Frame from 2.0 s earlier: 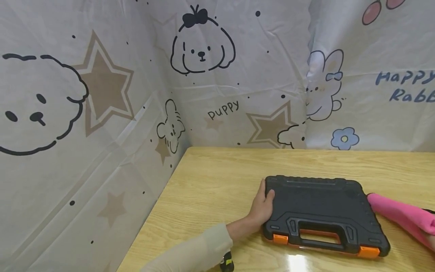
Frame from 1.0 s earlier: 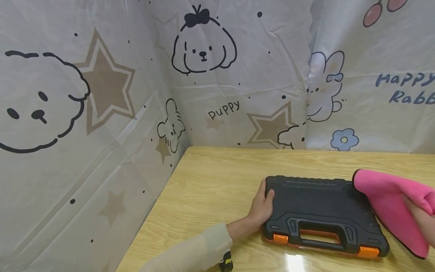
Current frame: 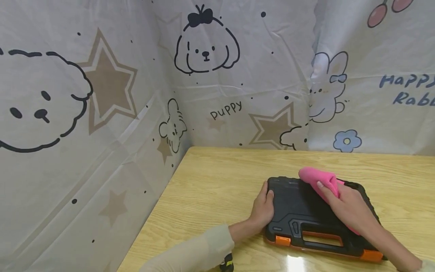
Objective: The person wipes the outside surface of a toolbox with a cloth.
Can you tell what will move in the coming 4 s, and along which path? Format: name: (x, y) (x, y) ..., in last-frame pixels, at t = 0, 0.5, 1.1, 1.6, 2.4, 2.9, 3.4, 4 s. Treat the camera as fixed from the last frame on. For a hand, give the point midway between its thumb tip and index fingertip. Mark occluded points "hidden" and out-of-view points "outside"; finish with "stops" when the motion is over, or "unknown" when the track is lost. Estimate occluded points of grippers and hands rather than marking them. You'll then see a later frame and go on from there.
pink cloth with black trim: (326, 187) (308, 182) (299, 185) (294, 187) (294, 187) (306, 189) (331, 191) (350, 192)
right hand: (317, 191) (295, 188) (275, 183) (266, 186) (269, 192) (282, 195) (304, 197) (322, 195)

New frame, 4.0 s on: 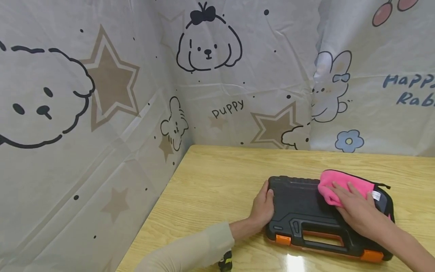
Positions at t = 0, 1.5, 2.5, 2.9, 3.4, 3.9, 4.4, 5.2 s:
pink cloth with black trim: (351, 193) (314, 204) (301, 210) (301, 213) (314, 217) (348, 223) (369, 225) (373, 218)
right hand: (323, 195) (283, 208) (274, 220) (275, 224) (287, 229) (316, 233) (338, 231) (357, 226)

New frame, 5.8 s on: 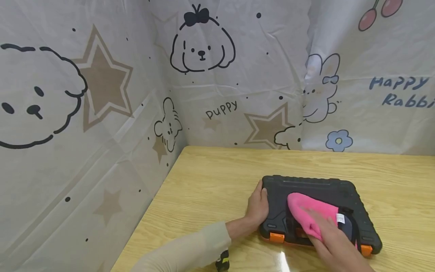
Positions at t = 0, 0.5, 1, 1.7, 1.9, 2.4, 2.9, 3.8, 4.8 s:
pink cloth with black trim: (319, 216) (296, 226) (294, 235) (300, 236) (306, 237) (323, 239) (341, 240) (361, 244) hidden
right hand: (293, 217) (265, 238) (259, 253) (272, 261) (280, 264) (299, 266) (317, 266) (334, 271) unknown

